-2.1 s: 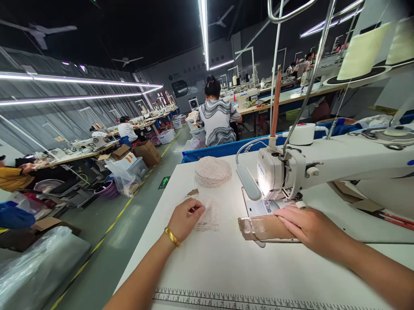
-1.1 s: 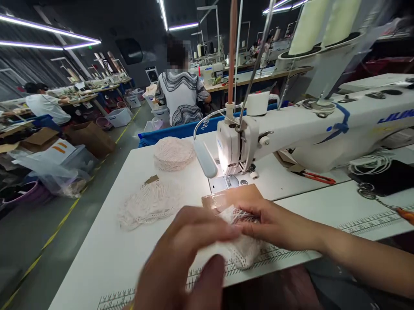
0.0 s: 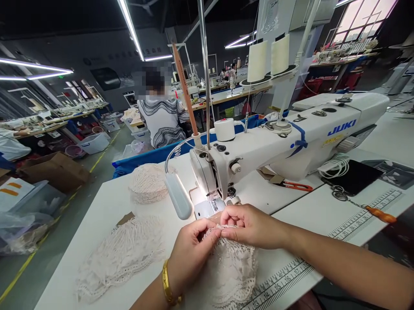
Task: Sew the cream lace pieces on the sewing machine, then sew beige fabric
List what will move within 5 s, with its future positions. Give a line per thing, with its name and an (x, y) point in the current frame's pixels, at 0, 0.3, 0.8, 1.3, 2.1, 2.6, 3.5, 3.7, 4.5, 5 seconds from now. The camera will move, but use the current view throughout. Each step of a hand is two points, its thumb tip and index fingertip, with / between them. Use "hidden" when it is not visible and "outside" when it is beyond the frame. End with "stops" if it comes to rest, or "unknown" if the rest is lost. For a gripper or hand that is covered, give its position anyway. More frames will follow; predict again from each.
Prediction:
cream lace piece: (228, 265) (228, 265) (229, 263) (228, 255) (228, 244) (227, 241) (213, 215) (211, 215) (218, 220) (214, 213)
left hand: (224, 228)/(220, 239) (222, 229)/(221, 240) (222, 226)/(216, 222) (216, 221)/(221, 230) (218, 229)/(222, 220) (218, 227)/(221, 216) (206, 220)/(212, 220) (208, 223)/(215, 217) (219, 233)/(224, 241) (214, 230)/(226, 232)
right hand: (219, 235)/(225, 230) (221, 228)/(224, 230) (224, 226)/(225, 229) (224, 214)/(223, 217) unknown

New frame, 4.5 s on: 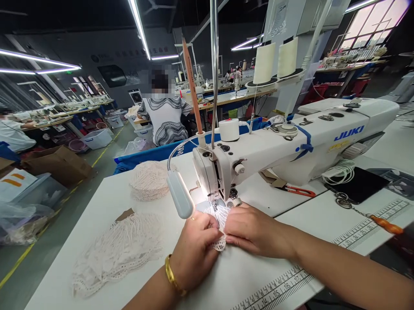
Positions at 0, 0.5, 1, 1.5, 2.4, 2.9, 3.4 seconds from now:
cream lace piece: (218, 220) (214, 213) (212, 212) (212, 214) (206, 206) (208, 206) (202, 200)
left hand: (218, 234)/(223, 243) (213, 231)/(225, 233) (213, 217)/(218, 226) (218, 217)/(217, 225) (213, 223)/(222, 224) (212, 224)/(221, 227) (209, 216)/(217, 218)
right hand: (224, 234)/(234, 240) (225, 225)/(234, 233) (225, 217)/(223, 221) (225, 208)/(222, 217) (226, 222)/(229, 226) (226, 222)/(227, 227) (226, 217)/(222, 219)

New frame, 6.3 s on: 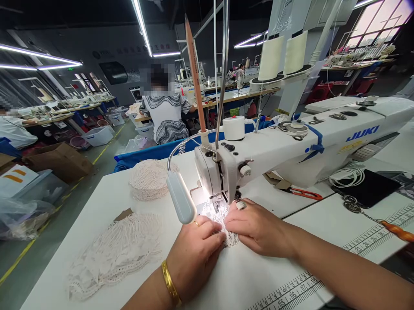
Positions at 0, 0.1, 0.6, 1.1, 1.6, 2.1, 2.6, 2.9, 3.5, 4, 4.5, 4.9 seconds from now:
cream lace piece: (218, 218) (218, 218) (214, 214) (207, 205) (205, 202) (203, 228) (200, 272) (208, 258) (214, 260) (216, 262) stops
left hand: (220, 236)/(229, 236) (222, 240)/(230, 242) (215, 234)/(225, 239) (212, 223)/(221, 222) (212, 222)/(211, 206) (194, 214)/(202, 216) (197, 234)/(199, 233) (215, 231)/(212, 225) (221, 227)/(219, 235) (222, 226)/(221, 232) (222, 226)/(219, 231) (221, 226)/(219, 229)

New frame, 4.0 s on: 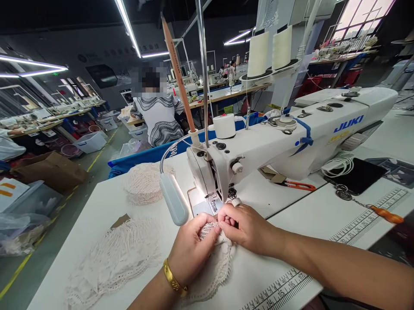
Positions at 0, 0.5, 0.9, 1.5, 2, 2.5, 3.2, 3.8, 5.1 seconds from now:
cream lace piece: (215, 261) (216, 261) (216, 262) (217, 261) (216, 250) (220, 243) (216, 231) (215, 228) (207, 219)
left hand: (220, 225)/(219, 231) (220, 225)/(217, 230) (219, 225)/(217, 228) (219, 224)/(216, 235) (210, 224)/(210, 220) (216, 230)/(222, 231) (212, 225)/(219, 220) (211, 222)/(218, 217) (215, 220)/(216, 218)
right hand: (223, 225)/(226, 228) (223, 224)/(225, 228) (222, 227)/(225, 231) (222, 225)/(226, 229) (224, 217)/(220, 220) (225, 220)/(227, 230) (231, 215)/(226, 224) (231, 213)/(227, 221) (220, 211)/(225, 222)

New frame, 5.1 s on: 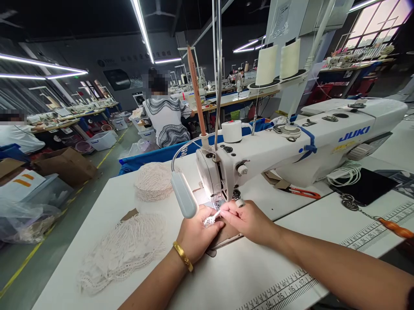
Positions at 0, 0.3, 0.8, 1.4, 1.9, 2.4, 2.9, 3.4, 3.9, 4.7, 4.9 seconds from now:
cream lace piece: (211, 218) (211, 218) (214, 213) (209, 207) (211, 210) (206, 203) (206, 202) (208, 218) (210, 234) (227, 219) (228, 219)
left hand: (219, 220)/(220, 218) (217, 217)/(219, 219) (217, 231)/(226, 235) (214, 224)/(223, 227) (217, 228)/(224, 231) (213, 220)/(220, 222) (211, 218)/(218, 218) (202, 211)/(208, 206) (204, 218)/(211, 216) (218, 230)/(227, 226) (217, 230)/(225, 226)
right hand: (224, 210)/(228, 222) (224, 213)/(230, 224) (231, 226)/(235, 236) (233, 222)/(227, 227) (236, 223)/(236, 231) (235, 219)/(234, 226) (235, 217)/(233, 225) (223, 240)/(216, 236) (228, 237)/(232, 235) (234, 221)/(236, 225) (233, 223)/(233, 223)

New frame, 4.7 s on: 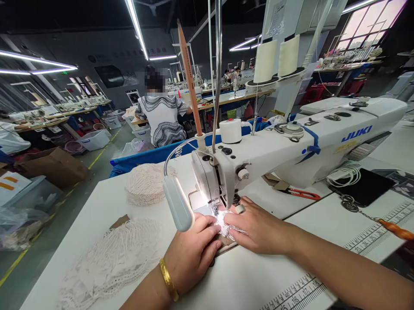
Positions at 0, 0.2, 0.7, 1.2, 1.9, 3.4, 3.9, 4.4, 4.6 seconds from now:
cream lace piece: (225, 225) (226, 225) (225, 225) (224, 225) (220, 218) (212, 209) (204, 198) (198, 189) (179, 168)
left hand: (216, 238)/(225, 232) (215, 237)/(224, 233) (214, 238)/(223, 232) (217, 243)/(227, 239) (215, 236)/(223, 232) (211, 225)/(218, 223) unknown
right hand: (233, 226)/(235, 230) (232, 228)/(232, 228) (230, 228)/(228, 227) (233, 227)/(232, 233) (229, 225)/(231, 231) (228, 219)/(228, 224) (227, 217)/(220, 216) (229, 220)/(222, 225) (230, 220)/(222, 226)

